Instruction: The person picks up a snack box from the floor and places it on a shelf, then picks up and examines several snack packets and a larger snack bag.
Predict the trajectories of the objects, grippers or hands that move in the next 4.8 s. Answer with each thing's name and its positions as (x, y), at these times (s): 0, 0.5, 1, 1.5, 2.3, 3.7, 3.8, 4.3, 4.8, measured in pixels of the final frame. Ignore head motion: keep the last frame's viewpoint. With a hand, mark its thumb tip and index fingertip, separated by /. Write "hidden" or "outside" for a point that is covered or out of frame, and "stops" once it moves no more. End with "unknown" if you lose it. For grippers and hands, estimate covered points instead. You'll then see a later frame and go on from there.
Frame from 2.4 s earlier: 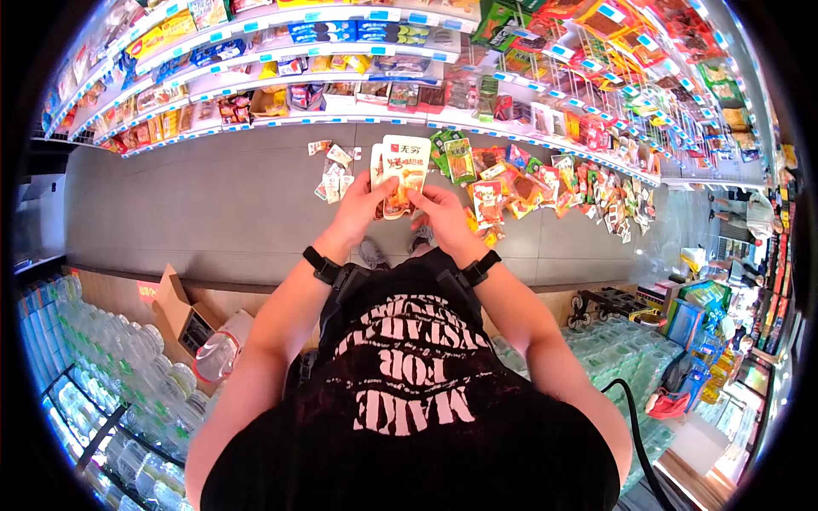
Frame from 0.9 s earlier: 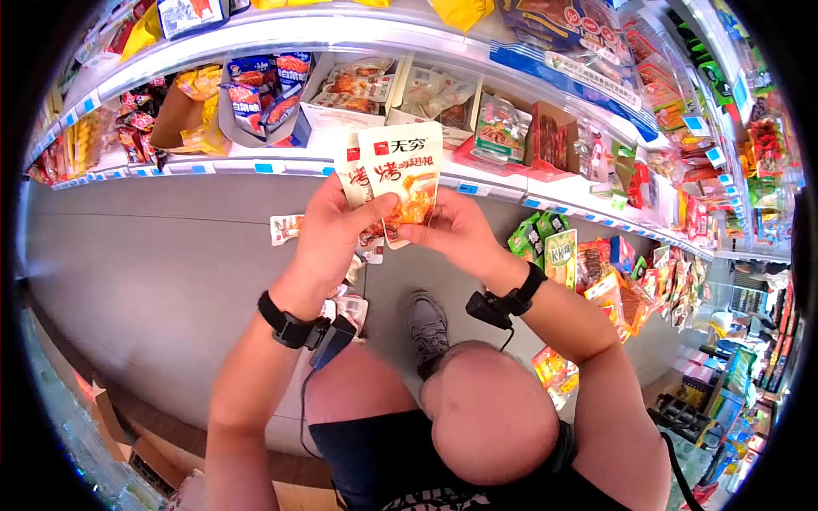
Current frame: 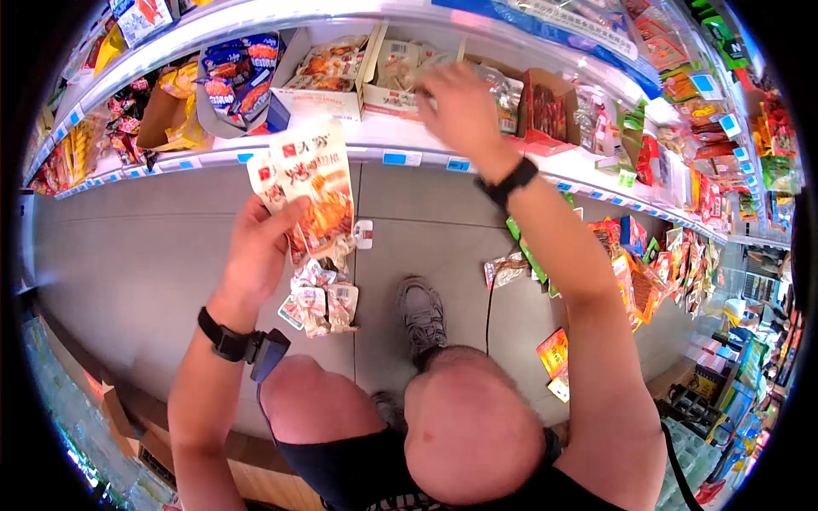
bunch of cream chicken wing pouches: (309, 189) (319, 182) (337, 180) (335, 181) (337, 184) (256, 188) (241, 195) (256, 186) (229, 228)
cream and red chicken wing pouch: (428, 66) (465, 53) (438, 131) (415, 159) (419, 160) (438, 60) (436, 61) (425, 65) (418, 69)
left hand: (300, 200)/(304, 184) (313, 190)/(317, 176) (334, 189)/(336, 173) (331, 190)/(332, 170) (331, 192)/(333, 170) (249, 198)/(250, 182) (235, 200)/(235, 185) (250, 193)/(250, 184) (224, 235)/(226, 227)
right hand: (425, 97)/(422, 85) (469, 48)/(474, 37) (467, 146)/(462, 128) (430, 189)/(449, 178) (423, 200)/(427, 154) (436, 66)/(459, 52) (429, 56)/(444, 43) (332, 94)/(336, 65) (332, 270)/(334, 240)

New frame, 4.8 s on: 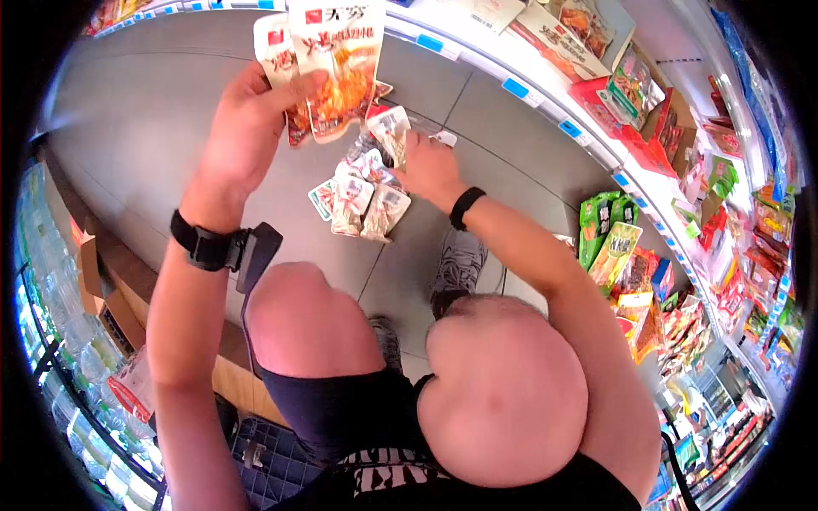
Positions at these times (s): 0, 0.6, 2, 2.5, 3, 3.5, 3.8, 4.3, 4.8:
bunch of cream chicken wing pouches: (327, 66) (338, 70) (465, 27) (494, 39) (534, 119) outside outside outside hidden
cream and orange chicken wing pouch: (391, 135) (481, 115) (490, 70) (519, 89) (519, 140) outside outside outside hidden
left hand: (317, 71)/(321, 64) (317, 67)/(322, 61) (448, 75)/(451, 43) (484, 68)/(480, 58) (500, 109)/(501, 86) outside/(379, 3) (371, 9)/(386, 15) (379, 8)/(397, 18) (334, 45)/(349, 48)
right hand: (398, 171)/(414, 140) (498, 150)/(459, 107) (486, 76)/(485, 89) (512, 79)/(497, 84) (505, 80)/(497, 71) outside outside outside outside

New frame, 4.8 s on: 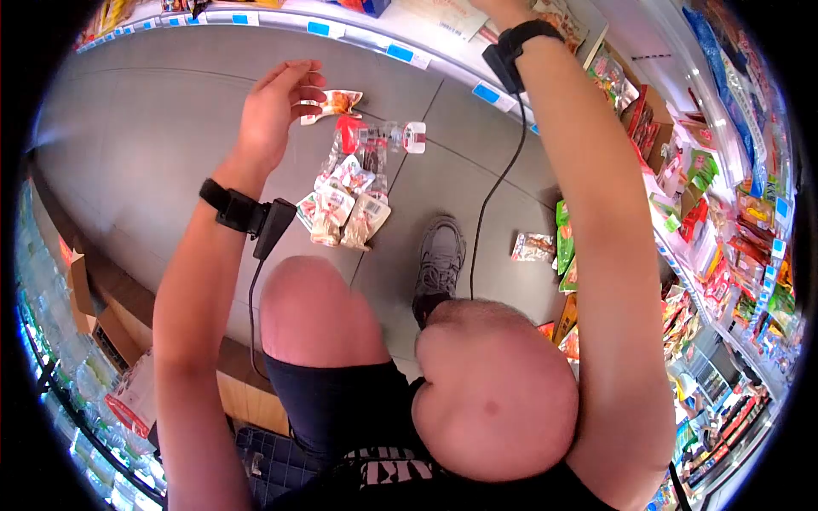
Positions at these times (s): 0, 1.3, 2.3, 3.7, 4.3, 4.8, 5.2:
cream and orange chicken wing pouch: (332, 103) (356, 136) (387, 145) (364, 120) outside outside outside
cream and red chicken wing pouch: (331, 213) (331, 213) (319, 146) (336, 111) (277, 58) (319, 39) (316, 73)
left hand: (304, 67)/(319, 68) (304, 211)/(298, 196) (308, 123)/(331, 116) (376, 145)/(374, 106) (268, 67)/(285, 43) (305, 39)/(323, 24) (300, 47)/(321, 38)
right hand: outside (383, 167)/(389, 152) (406, 174)/(392, 162) (374, 88)/(376, 86) outside outside (388, 145)/(389, 137)

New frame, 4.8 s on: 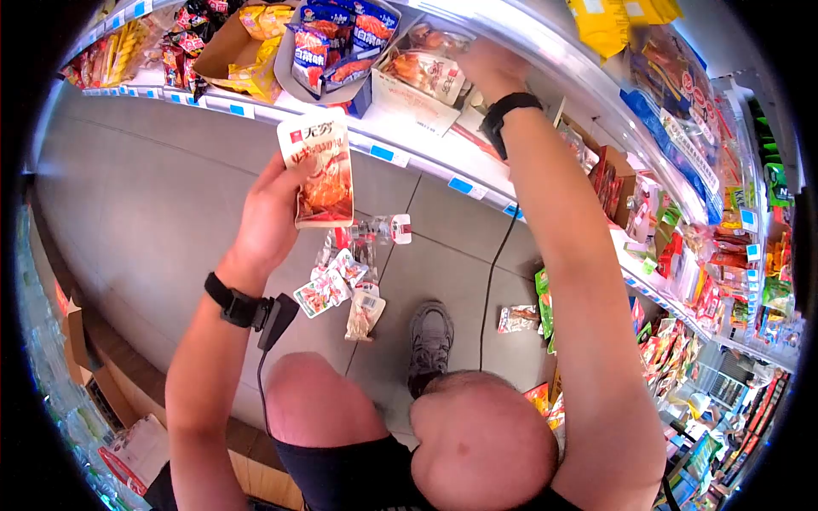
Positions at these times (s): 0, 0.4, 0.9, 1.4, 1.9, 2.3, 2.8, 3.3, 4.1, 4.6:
cream and red chicken wing pouch: (320, 169) (317, 186) (317, 201) (380, 234) (390, 237) (395, 229) (404, 220) (410, 229) (393, 218) (393, 219)
cream and red chicken wing pouch: (364, 314) (364, 314) (360, 332) (416, 267) (435, 245) (437, 241) (430, 244) (444, 242) (542, 114) (536, 123)
left hand: (305, 159)/(318, 141) (300, 165)/(316, 153) (301, 178)/(319, 169) (380, 243)/(389, 224) (407, 268)/(411, 224) (409, 258)/(415, 220) (405, 256)/(416, 219) (411, 271)/(417, 227) (393, 226)/(398, 201) (392, 227)/(398, 205)
right hand: (456, 43)/(481, 23) (377, 244)/(377, 237) (377, 325)/(365, 320) (433, 246)/(427, 234) (474, 201)/(457, 194) (471, 198)/(457, 194) (453, 231)/(452, 212) (470, 240)/(465, 215) (574, 76)/(574, 70) (563, 92)/(564, 86)

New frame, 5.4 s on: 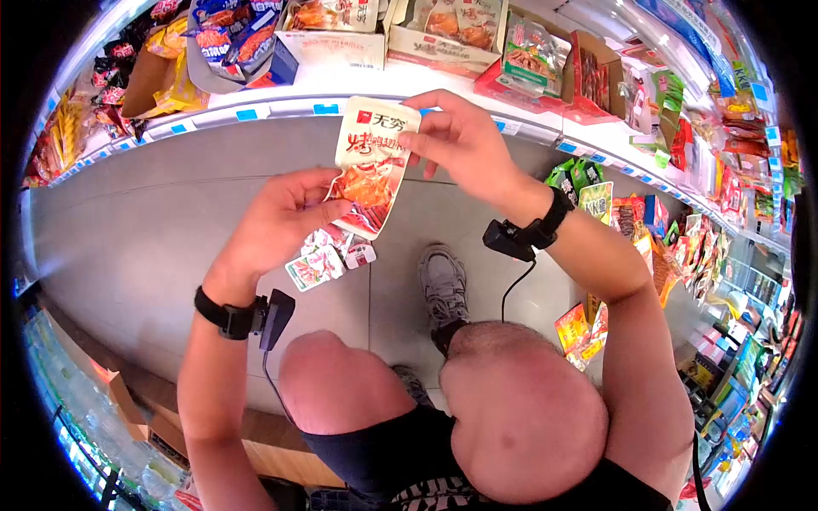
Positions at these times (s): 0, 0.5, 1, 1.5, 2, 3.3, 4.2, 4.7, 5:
cream and red chicken wing pouch: (372, 166) (379, 188) (381, 186) (444, 70) hidden hidden (433, 5) stops
white and green snack packets: (316, 267) (316, 267) (316, 267) (316, 267) (319, 266) (396, 184) (473, 175) (455, 189) (461, 186)
left hand: (346, 205)/(356, 183) (355, 240)/(360, 208) (355, 254)/(358, 211) (300, 238)/(297, 200) (307, 280)/(295, 256) (387, 217)/(372, 156) (458, 217)/(443, 163) (438, 225)/(420, 181) (436, 217)/(420, 175)
right hand: (406, 136)/(404, 115) (421, 143)/(410, 137) (420, 140)/(410, 132) (491, 17)/outside outside (405, 202)/(390, 197) (525, 188)/(522, 181) (507, 202)/(498, 193) (511, 200)/(500, 189)

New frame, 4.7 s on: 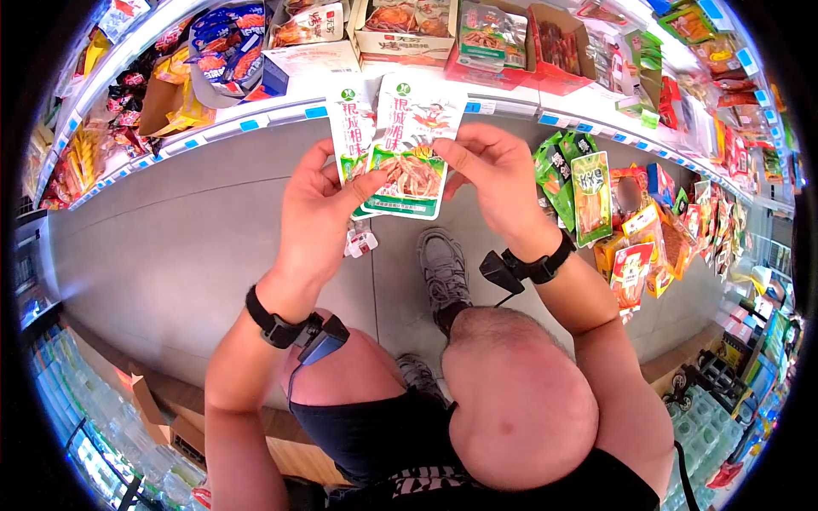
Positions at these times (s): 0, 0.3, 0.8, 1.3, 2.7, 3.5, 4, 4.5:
white and green snack packets: (401, 146) (406, 141) (416, 131) (406, 157) (525, 37) (543, 22) (510, 29) (501, 28)
left hand: (380, 172)/(367, 141) (375, 164)/(365, 136) (391, 171)/(380, 134) (393, 190)/(382, 140) (336, 167)/(336, 130) (333, 172)/(337, 136) (330, 172)/(333, 139) (330, 179)/(334, 146)
right hand: (443, 146)/(436, 142) (445, 144)/(436, 137) (441, 168)/(431, 151) (427, 168)/(418, 160) (529, 37)/(543, 40) (552, 24)/(557, 26) (517, 39)/(529, 34) (487, 40)/(509, 19)

